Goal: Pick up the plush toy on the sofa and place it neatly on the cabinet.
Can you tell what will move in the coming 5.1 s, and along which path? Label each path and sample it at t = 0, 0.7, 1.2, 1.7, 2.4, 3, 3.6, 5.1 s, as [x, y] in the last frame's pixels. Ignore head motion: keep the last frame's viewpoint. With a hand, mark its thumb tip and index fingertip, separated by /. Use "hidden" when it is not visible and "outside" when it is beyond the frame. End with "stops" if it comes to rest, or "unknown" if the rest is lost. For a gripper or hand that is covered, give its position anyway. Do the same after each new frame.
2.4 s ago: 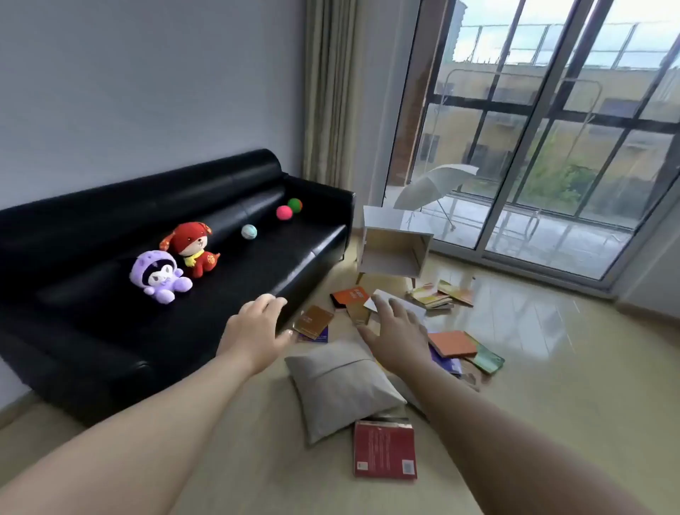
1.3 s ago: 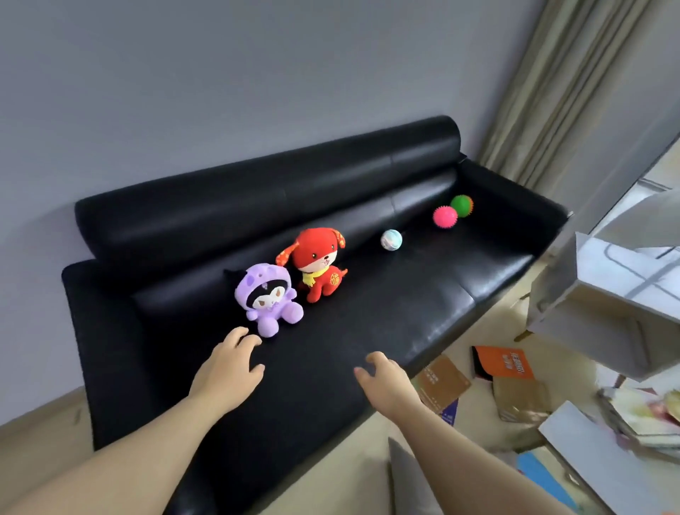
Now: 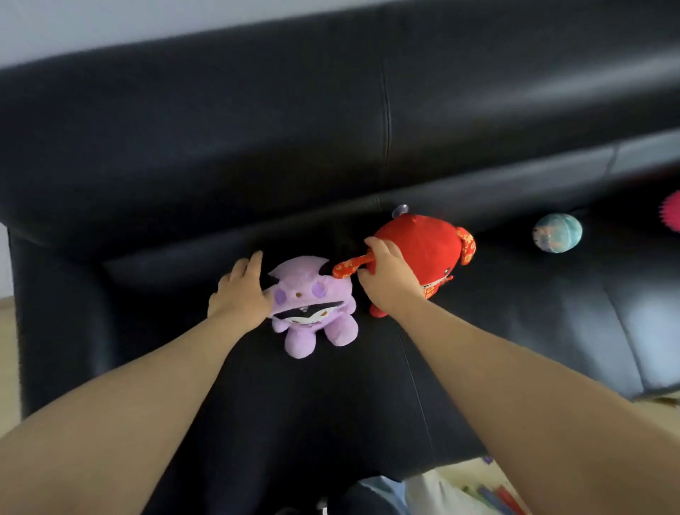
purple plush toy: [310, 304] [305, 349] outside outside outside hidden hidden hidden
red plush dog: [416, 258] [427, 348] outside outside outside hidden hidden hidden
left hand: [272, 286]/[256, 249] [308, 320]/[309, 320] outside outside unknown
right hand: [368, 267]/[365, 235] [419, 341]/[419, 345] outside unknown

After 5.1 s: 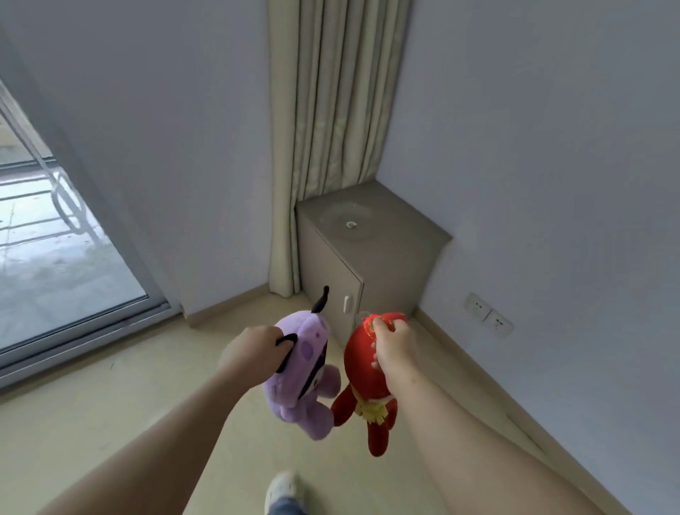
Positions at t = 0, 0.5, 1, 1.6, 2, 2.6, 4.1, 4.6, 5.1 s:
purple plush toy: [301, 370] [330, 271] [346, 235] [354, 239] [362, 227] [360, 219] [364, 241] [376, 226] [375, 214]
red plush dog: [371, 377] [384, 218] [420, 175] [423, 166] [417, 172] [419, 171] [416, 173] [417, 173] [417, 164]
left hand: [290, 338]/[275, 359] [339, 185]/[333, 195] [371, 138]/[368, 146] [380, 142]/[380, 147] [377, 144]/[377, 149] [373, 131]/[374, 136] [383, 162]/[385, 161] [384, 162]/[386, 155] [392, 160]/[390, 167]
right hand: [378, 319]/[374, 329] [407, 184]/[405, 187] [438, 143]/[435, 150] [424, 152]/[424, 161] [419, 177]/[422, 161] [419, 174]/[433, 160] [419, 181]/[434, 166] [419, 181]/[434, 166] [416, 169]/[428, 155]

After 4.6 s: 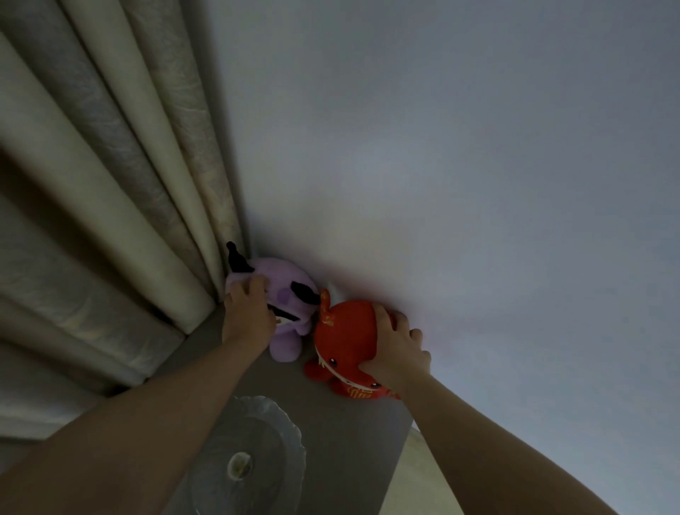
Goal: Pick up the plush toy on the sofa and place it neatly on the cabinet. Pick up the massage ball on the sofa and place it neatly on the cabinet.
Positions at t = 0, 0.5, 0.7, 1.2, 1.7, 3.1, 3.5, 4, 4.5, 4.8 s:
purple plush toy: [276, 303] [269, 292] [271, 286] [267, 270] [267, 270] hidden hidden hidden hidden hidden
red plush dog: [352, 348] [353, 362] [378, 373] [383, 412] hidden hidden hidden hidden hidden hidden
left hand: [262, 308]/[260, 278] [282, 337]/[281, 342] [300, 358]/[292, 354] outside unknown
right hand: [361, 362]/[377, 301] [350, 354]/[363, 298] [340, 351]/[336, 326] outside unknown

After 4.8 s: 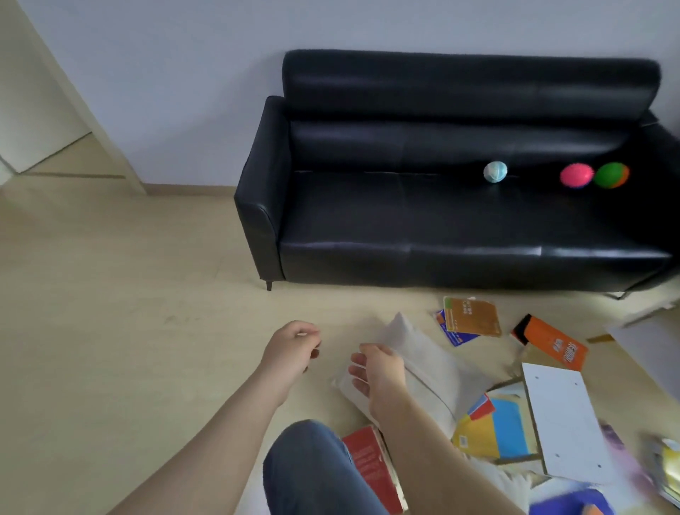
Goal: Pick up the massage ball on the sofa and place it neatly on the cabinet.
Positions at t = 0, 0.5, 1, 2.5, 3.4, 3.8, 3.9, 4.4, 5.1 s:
pink and blue spiky ball: [576, 175] [576, 175] [576, 175] [576, 177] [557, 181] [565, 167] [572, 162] [597, 106] [584, 43]
green and orange spiky ball: [611, 175] [611, 175] [611, 175] [611, 175] [591, 187] [594, 179] [602, 172] [641, 112] [648, 78]
left hand: [314, 327]/[322, 326] [322, 183]/[329, 182] [396, 123]/[401, 125] [589, 176]/[592, 167] [573, 176]/[569, 164] [586, 150]/[570, 149] [593, 144]/[578, 145] [619, 72]/[604, 91] [584, 10]/[592, 18]
right hand: [361, 345]/[356, 344] [353, 204]/[350, 203] [424, 153]/[421, 151] [610, 169]/[619, 171] [589, 180]/[609, 178] [605, 168]/[605, 181] [613, 159]/[615, 172] [662, 90]/[662, 102] outside/[662, 63]

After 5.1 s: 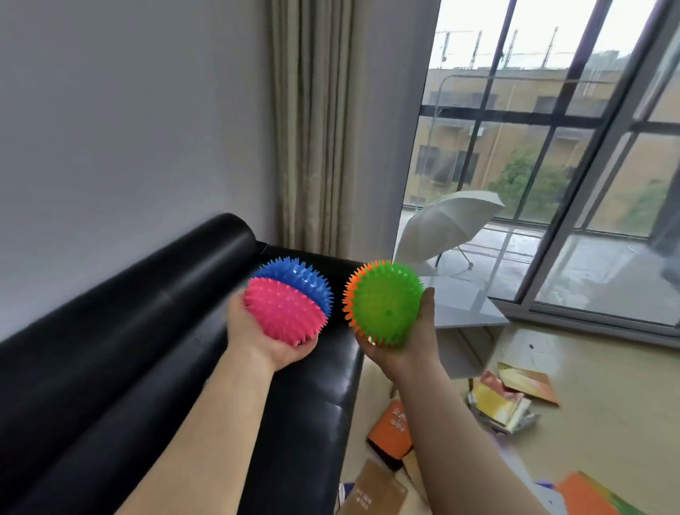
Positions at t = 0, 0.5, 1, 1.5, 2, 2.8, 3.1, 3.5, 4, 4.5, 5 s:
pink and blue spiky ball: [288, 302] outside hidden hidden outside outside outside outside outside outside outside
green and orange spiky ball: [384, 303] outside hidden hidden hidden outside outside outside outside outside outside
left hand: [268, 283]/[287, 287] [603, 442]/[626, 460] unknown
right hand: [415, 282]/[381, 287] outside unknown

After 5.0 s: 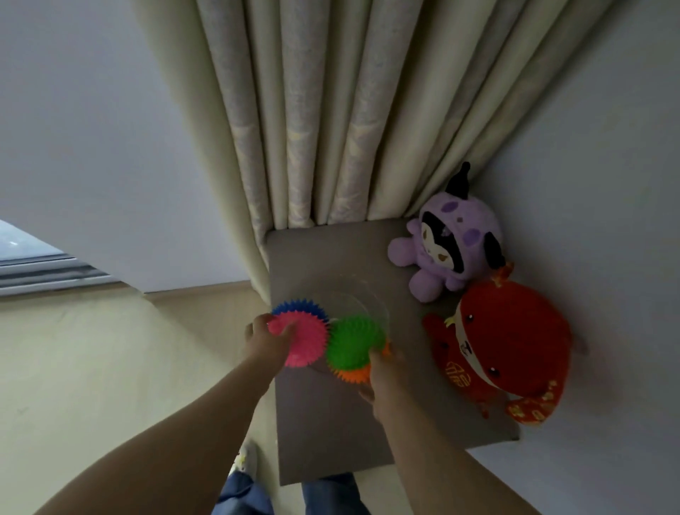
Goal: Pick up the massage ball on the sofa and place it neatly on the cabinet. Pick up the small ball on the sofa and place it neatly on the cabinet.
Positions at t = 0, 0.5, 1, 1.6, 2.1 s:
pink and blue spiky ball: [299, 332] [309, 336] [305, 344] [289, 385] hidden
green and orange spiky ball: [357, 348] [364, 348] [367, 354] [353, 412] hidden
left hand: [290, 324]/[274, 316] [305, 338]/[293, 301] [305, 356]/[294, 302] [101, 399]/[101, 375] outside
right hand: [370, 348]/[377, 341] [376, 346]/[370, 337] [356, 346]/[370, 331] [150, 372]/[158, 383] outside

